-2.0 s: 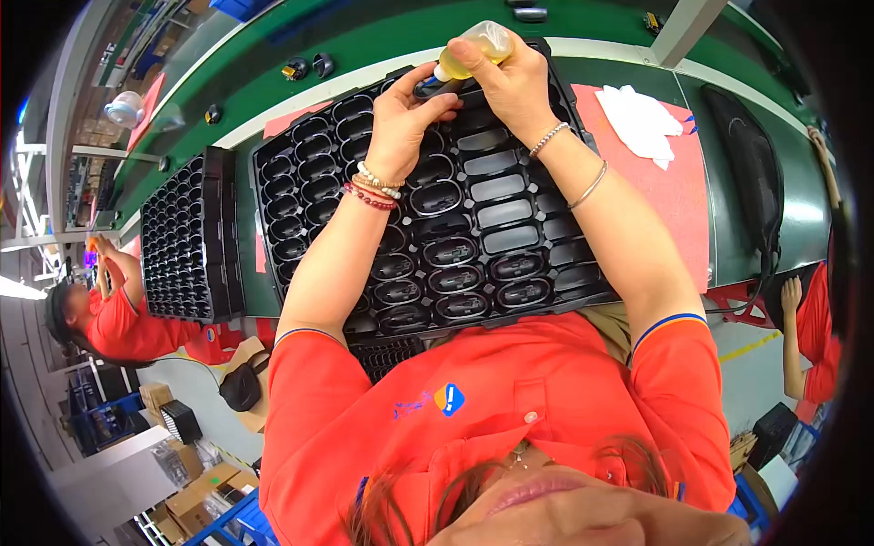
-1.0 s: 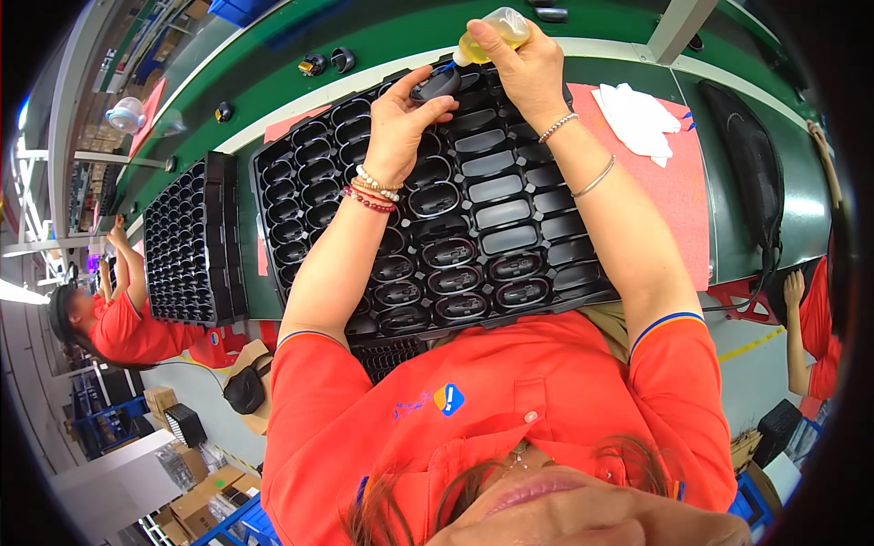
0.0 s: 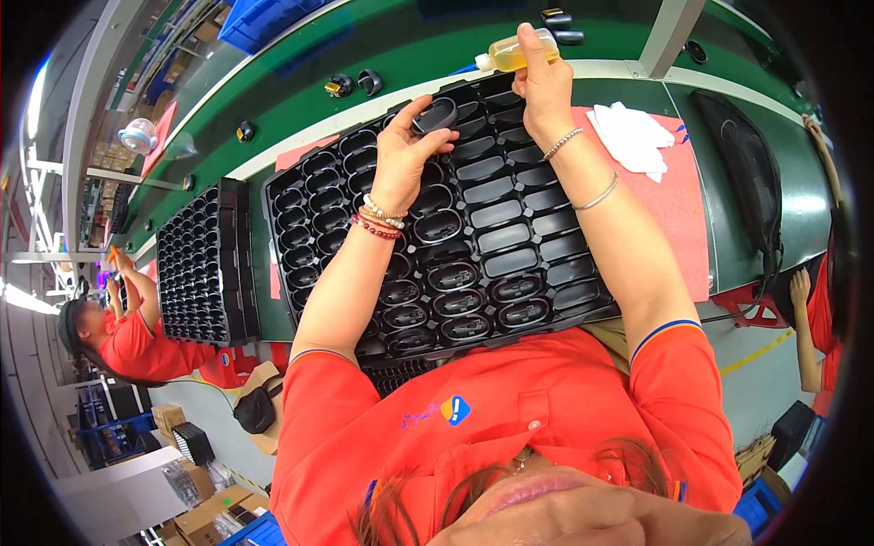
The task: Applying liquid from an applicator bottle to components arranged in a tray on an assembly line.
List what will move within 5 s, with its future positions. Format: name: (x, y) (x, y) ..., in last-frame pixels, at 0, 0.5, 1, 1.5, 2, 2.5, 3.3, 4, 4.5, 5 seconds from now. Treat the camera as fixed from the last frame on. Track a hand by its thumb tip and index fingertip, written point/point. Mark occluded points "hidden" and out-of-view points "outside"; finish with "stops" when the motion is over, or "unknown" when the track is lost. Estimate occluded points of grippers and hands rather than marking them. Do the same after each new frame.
right hand: (523, 30)/(513, 52) (524, 30)/(513, 51) (525, 28)/(512, 51) (526, 27)/(514, 50) (526, 28)/(514, 50) (530, 27)/(516, 50) (531, 28)/(517, 51) (532, 28)/(516, 51) (538, 25)/(519, 47) (541, 27)/(521, 51)

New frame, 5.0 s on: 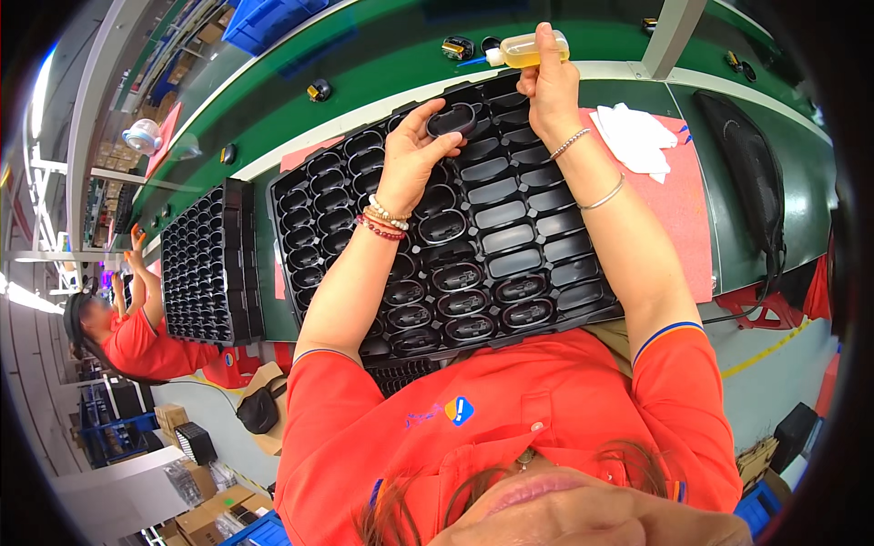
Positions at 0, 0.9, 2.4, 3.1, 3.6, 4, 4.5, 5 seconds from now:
black oval plastic case shell: (451, 120) (455, 121) (466, 113) (515, 118) (514, 115) (502, 111) (491, 104) (483, 94)
right hand: (544, 26)/(525, 51) (544, 27)/(525, 49) (539, 24)/(522, 37) (525, 26)/(505, 53) (527, 26)/(507, 51) (531, 26)/(513, 56) (530, 23)/(509, 55) (532, 31)/(514, 52)

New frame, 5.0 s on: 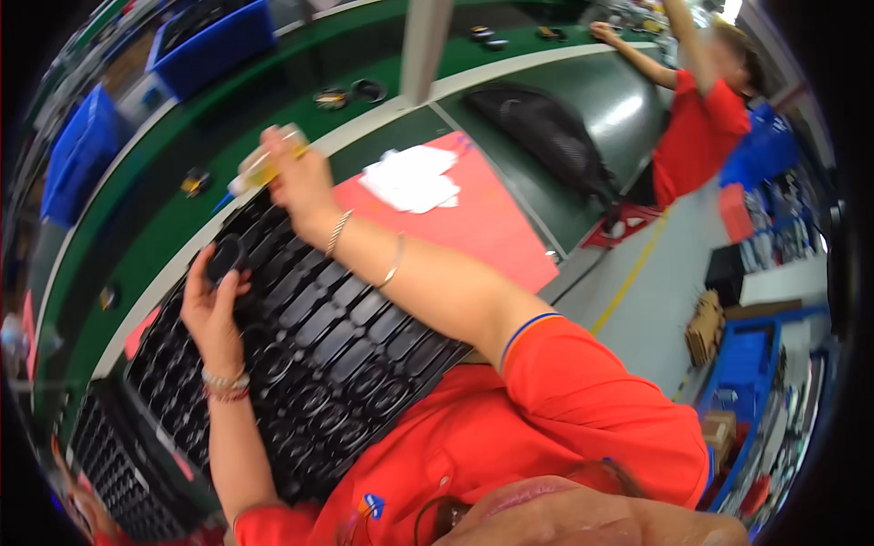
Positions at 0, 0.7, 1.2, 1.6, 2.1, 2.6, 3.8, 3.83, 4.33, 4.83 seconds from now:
applicator bottle of yellow liquid with blue nozzle: (269, 160) (271, 158) (263, 157) (262, 162) (329, 192) (335, 207) (363, 239) (363, 239) (371, 224) (379, 233)
black oval plastic case shell: (225, 258) (199, 199) (263, 170) stops
left hand: (231, 272)/(214, 245) (211, 204)/(198, 196) (187, 259)/(167, 236) (231, 398)/(194, 373) (243, 401)/(210, 391) (238, 395)/(204, 387) (272, 404)/(233, 388) stops
right hand: (273, 132)/(265, 161) (269, 136)/(263, 154) (262, 134)/(255, 156) (251, 141)/(251, 166) (323, 167)/(316, 196) (331, 177)/(317, 213) (356, 235)/(355, 238) (358, 232)/(357, 235) (371, 210)/(366, 219) (382, 216)/(373, 224)

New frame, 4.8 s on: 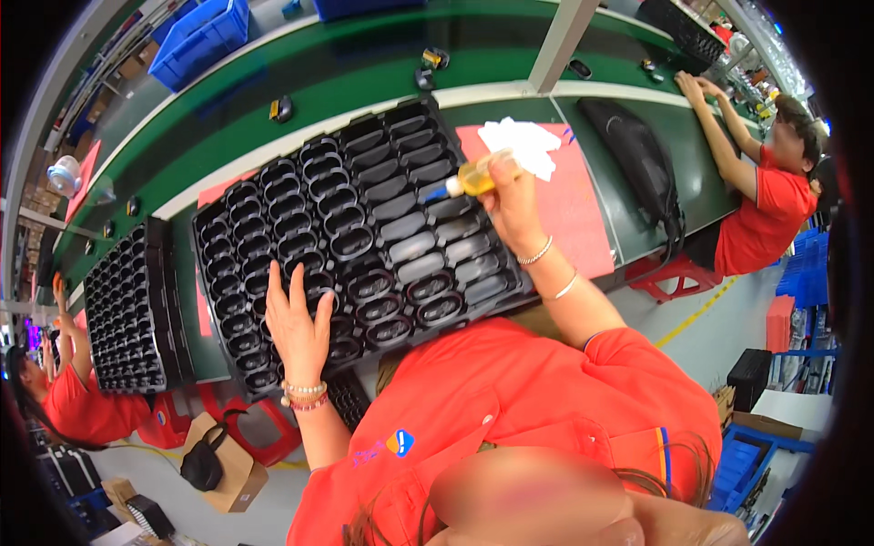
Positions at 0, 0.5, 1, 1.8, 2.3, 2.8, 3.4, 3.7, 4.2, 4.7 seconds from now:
applicator bottle of yellow liquid with blue nozzle: (483, 175) (482, 190) (477, 191) (484, 189) (486, 189) (487, 184) (489, 180) stops
black oval plastic case shell: (438, 310) (438, 310) (438, 310) (438, 310) (438, 310) (438, 310) (438, 310) (436, 308) (407, 296) (385, 296)
left hand: (325, 296)/(297, 268) (316, 294)/(292, 269) (308, 289)/(284, 269) (306, 287)/(282, 268) (298, 287)/(277, 268) (299, 293)/(277, 275) (424, 310)/(421, 289) (421, 309)/(420, 289) (397, 296)/(401, 290) (363, 284)/(360, 265)
right hand: (492, 160)/(480, 167) (483, 181)/(477, 187) (477, 181)/(467, 188) (485, 178)/(470, 189) (489, 177)/(472, 188) (496, 172)/(474, 183) (504, 166)/(478, 177) stops

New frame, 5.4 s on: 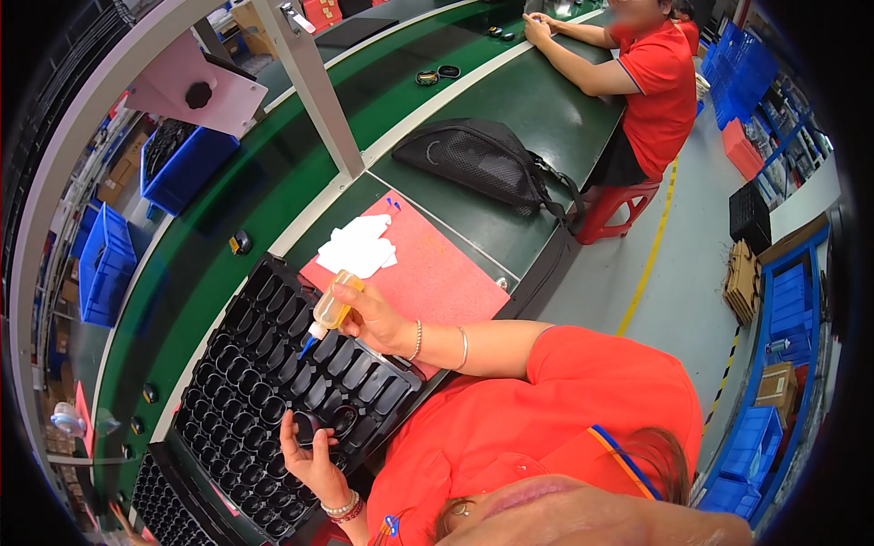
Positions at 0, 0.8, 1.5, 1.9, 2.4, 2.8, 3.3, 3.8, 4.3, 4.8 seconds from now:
applicator bottle of yellow liquid with blue nozzle: (336, 302) (344, 298) (340, 298) (339, 300) (339, 299) (340, 290) (339, 294) (341, 292) (341, 292) (351, 287)
left hand: (321, 431)/(288, 411) (328, 428)/(293, 408) (326, 431)/(292, 409) (328, 432)/(293, 411) (328, 432)/(292, 411) (327, 428)/(291, 408) (326, 430)/(292, 409) (326, 431)/(284, 411) (329, 433)/(287, 415) (343, 434)/(311, 411)
right hand: (338, 284)/(328, 300) (349, 274)/(339, 283) (344, 278)/(336, 289) (344, 280)/(336, 293) (345, 278)/(335, 291) (345, 269)/(340, 279) (346, 271)/(338, 284) (347, 270)/(340, 284) (347, 271)/(342, 282) (360, 262)/(348, 284)

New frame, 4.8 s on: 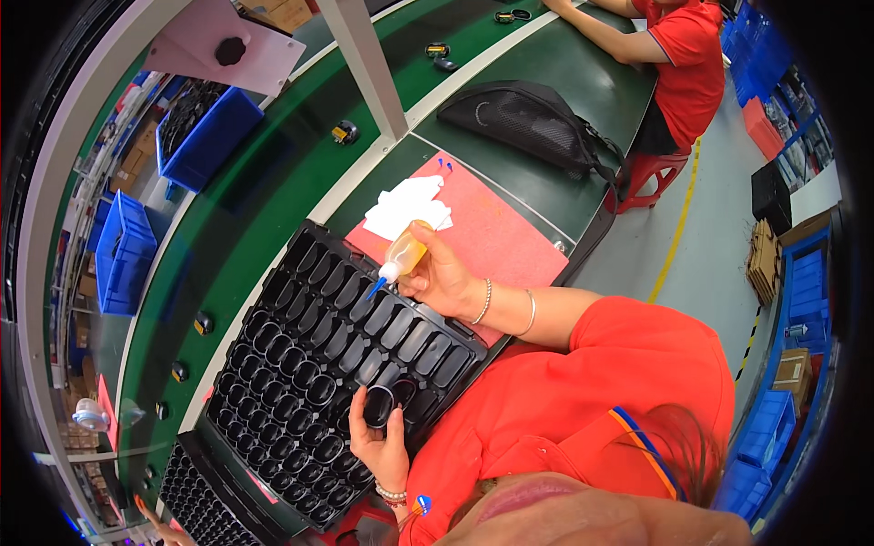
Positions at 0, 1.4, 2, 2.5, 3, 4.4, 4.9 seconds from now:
applicator bottle of yellow liquid with blue nozzle: (407, 251) (304, 218) (299, 246) (303, 223) (299, 218) (294, 156) (289, 156)
black oval plastic case shell: (378, 405) (294, 277) (298, 281) (300, 277) (296, 286) (249, 328) (241, 347)
left hand: (397, 411)/(362, 388) (307, 282)/(285, 269) (312, 284)/(293, 270) (313, 284)/(293, 270) (312, 290)/(290, 277) (259, 324)/(244, 308) (249, 345)/(235, 335)
right hand: (417, 224)/(403, 248) (289, 209)/(300, 219) (286, 253)/(295, 244) (288, 227)/(298, 220) (281, 229)/(292, 220) (284, 143)/(284, 153) (295, 130)/(282, 149)

